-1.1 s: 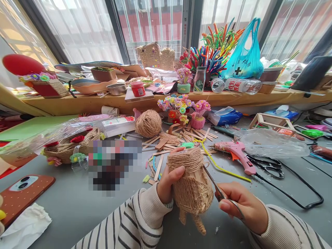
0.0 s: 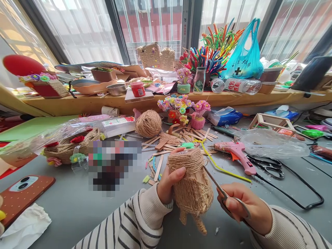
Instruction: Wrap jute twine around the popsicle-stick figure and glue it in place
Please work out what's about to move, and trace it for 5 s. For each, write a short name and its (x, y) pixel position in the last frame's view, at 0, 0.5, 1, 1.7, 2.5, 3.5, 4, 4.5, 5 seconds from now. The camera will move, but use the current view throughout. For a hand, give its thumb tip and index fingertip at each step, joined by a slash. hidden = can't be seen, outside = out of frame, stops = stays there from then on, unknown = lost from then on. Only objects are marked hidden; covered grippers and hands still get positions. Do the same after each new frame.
twine-wrapped popsicle-stick figure: (191, 183) (190, 182) (185, 176) (192, 184) (193, 187) (193, 189) (194, 189) (185, 170) (189, 181)
metal scissors: (221, 192) (234, 189) (217, 167) (212, 172) (212, 172) (212, 172) (212, 172) (212, 172) (216, 174)
left hand: (183, 169)/(188, 149) (179, 166)/(189, 152) (168, 154)/(186, 153) (182, 163)/(202, 164) (187, 168)/(196, 158) (184, 166)/(202, 168) (187, 167)/(201, 166) (178, 152)/(187, 151) (176, 162)/(195, 164)
right hand: (226, 202)/(235, 213) (242, 203)/(239, 214) (215, 174)/(220, 179) (216, 175)/(210, 165) (217, 175)/(211, 177) (224, 175)/(221, 178) (223, 173)/(221, 177) (215, 173)/(218, 174) (225, 179)/(224, 179)

